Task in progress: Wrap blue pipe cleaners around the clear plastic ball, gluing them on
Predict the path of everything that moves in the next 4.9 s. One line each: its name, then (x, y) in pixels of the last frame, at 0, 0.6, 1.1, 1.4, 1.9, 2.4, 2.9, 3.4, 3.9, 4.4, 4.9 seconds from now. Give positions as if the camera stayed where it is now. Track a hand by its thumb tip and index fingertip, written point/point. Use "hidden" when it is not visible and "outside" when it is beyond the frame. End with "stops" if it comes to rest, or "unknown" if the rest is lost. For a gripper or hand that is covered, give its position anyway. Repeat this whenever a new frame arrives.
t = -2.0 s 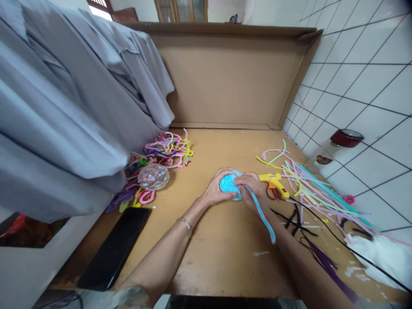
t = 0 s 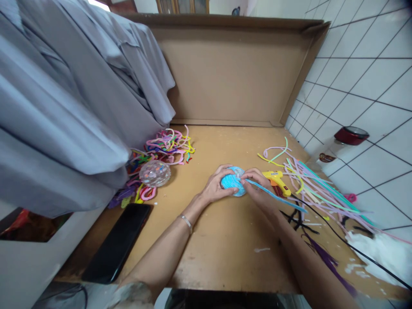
blue pipe cleaner: (273, 196) (271, 198) (267, 204) (239, 219) (245, 230) (248, 229) (253, 229) (254, 222) (259, 230) (258, 230) (256, 226)
left hand: (238, 192)/(236, 175) (237, 192)/(235, 176) (238, 201)/(234, 176) (237, 198)/(232, 176) (241, 202)/(238, 180) (242, 202)/(238, 180) (242, 201)/(239, 180) (242, 199)/(237, 178) (243, 201)/(240, 182) (243, 201)/(241, 182) (241, 200)/(237, 180)
right hand: (243, 180)/(241, 181) (241, 181)/(240, 182) (240, 185)/(237, 185) (250, 179)/(242, 173) (242, 180)/(234, 176) (245, 178)/(238, 173) (242, 180)/(234, 176) (253, 170)/(241, 171) (239, 173)/(240, 170) (240, 172)/(238, 170) (247, 171)/(236, 170)

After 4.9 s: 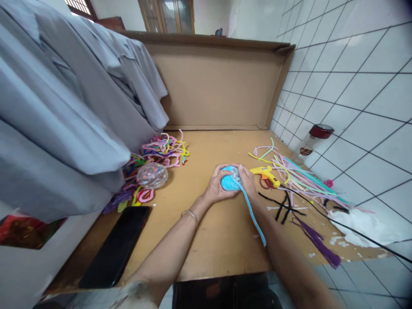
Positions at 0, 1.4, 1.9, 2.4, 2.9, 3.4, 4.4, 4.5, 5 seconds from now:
blue pipe cleaner: (252, 213) (261, 160) (262, 158) (260, 157) (261, 159) (262, 159) (246, 163) (247, 158) (241, 176)
left hand: (237, 192)/(232, 174) (235, 186)/(229, 169) (235, 188)/(230, 170) (234, 187)/(231, 170) (234, 187)/(229, 168) (234, 186)/(230, 169) (237, 188)/(226, 163) (236, 188)/(226, 162) (237, 192)/(231, 162)
right hand: (240, 165)/(231, 166) (234, 169)/(235, 173) (237, 168)/(236, 171) (236, 169)/(236, 171) (237, 169)/(236, 172) (237, 169)/(236, 172) (234, 172)/(233, 172) (234, 172)/(232, 171) (236, 173)/(228, 170)

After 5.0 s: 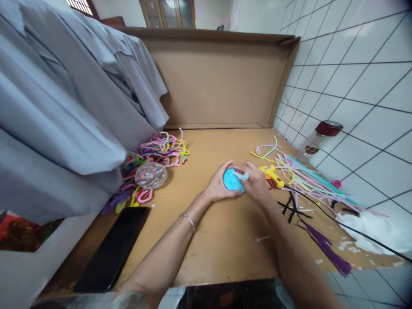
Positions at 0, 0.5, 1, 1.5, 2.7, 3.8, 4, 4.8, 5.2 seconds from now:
blue pipe cleaner: (243, 176) (257, 188) (259, 160) (254, 157) (228, 141) (245, 144) stops
yellow hot glue gun: (271, 173) (271, 173) (271, 173) (271, 173) (265, 166) (259, 164) stops
left hand: (239, 193)/(232, 161) (241, 195)/(238, 164) (242, 195)/(236, 170) (241, 194)/(237, 177) (236, 188)/(229, 167) (239, 193)/(234, 169) stops
right hand: (237, 173)/(229, 170) (238, 173)/(231, 172) (238, 171)/(236, 170) (238, 170)/(236, 169) (265, 171)/(273, 169) (262, 170)/(264, 170) stops

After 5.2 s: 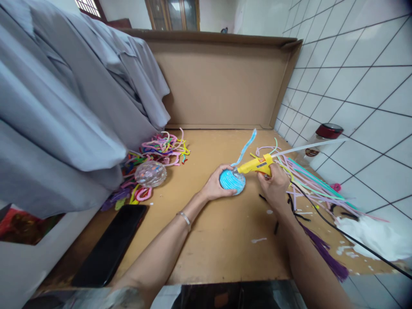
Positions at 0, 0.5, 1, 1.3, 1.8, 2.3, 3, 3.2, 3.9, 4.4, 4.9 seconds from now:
blue pipe cleaner: (246, 148) (246, 147) (247, 172) (240, 163) (243, 161) (247, 154) (249, 158) (250, 160) (243, 175) (245, 172) (265, 185)
yellow hot glue gun: (257, 165) (257, 165) (258, 164) (258, 165) (258, 164) (258, 164) (258, 164) (258, 165) (264, 165) (262, 173) (268, 176)
right hand: (261, 171)/(262, 169) (260, 171)/(262, 169) (261, 171)/(262, 169) (260, 171)/(262, 171) (260, 171)/(261, 170) (260, 171)/(262, 170) (261, 171)/(263, 171) (260, 171)/(262, 172) (261, 171)/(268, 170) (256, 173)/(267, 167) (245, 177)/(237, 173)

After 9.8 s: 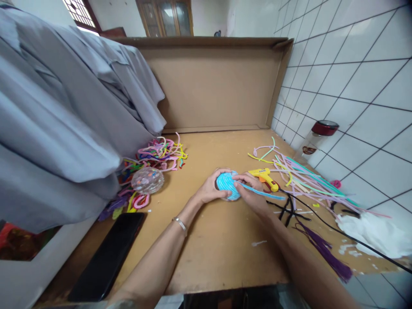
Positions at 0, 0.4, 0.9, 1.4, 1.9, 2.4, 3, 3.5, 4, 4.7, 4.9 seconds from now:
clear plastic ball wrapped in blue: (228, 185) (229, 184) (229, 184) (230, 186) (231, 185) (231, 185) (229, 188) (232, 192) stops
blue pipe cleaner: (261, 193) (260, 192) (260, 192) (259, 192) (256, 194) (250, 196) (236, 196) (230, 170) (224, 176) (245, 185) (251, 191)
left hand: (232, 194)/(231, 173) (233, 193)/(230, 172) (234, 193)/(232, 178) (234, 192)/(234, 176) (241, 202)/(233, 173) (237, 195)/(234, 174) (234, 201)/(235, 177) (236, 205)/(239, 179) stops
right hand: (235, 183)/(232, 181) (236, 182)/(233, 180) (236, 183)/(233, 181) (236, 183)/(233, 181) (235, 183)/(233, 178) (235, 184)/(233, 173) (238, 183)/(232, 178) (238, 184)/(232, 182) stops

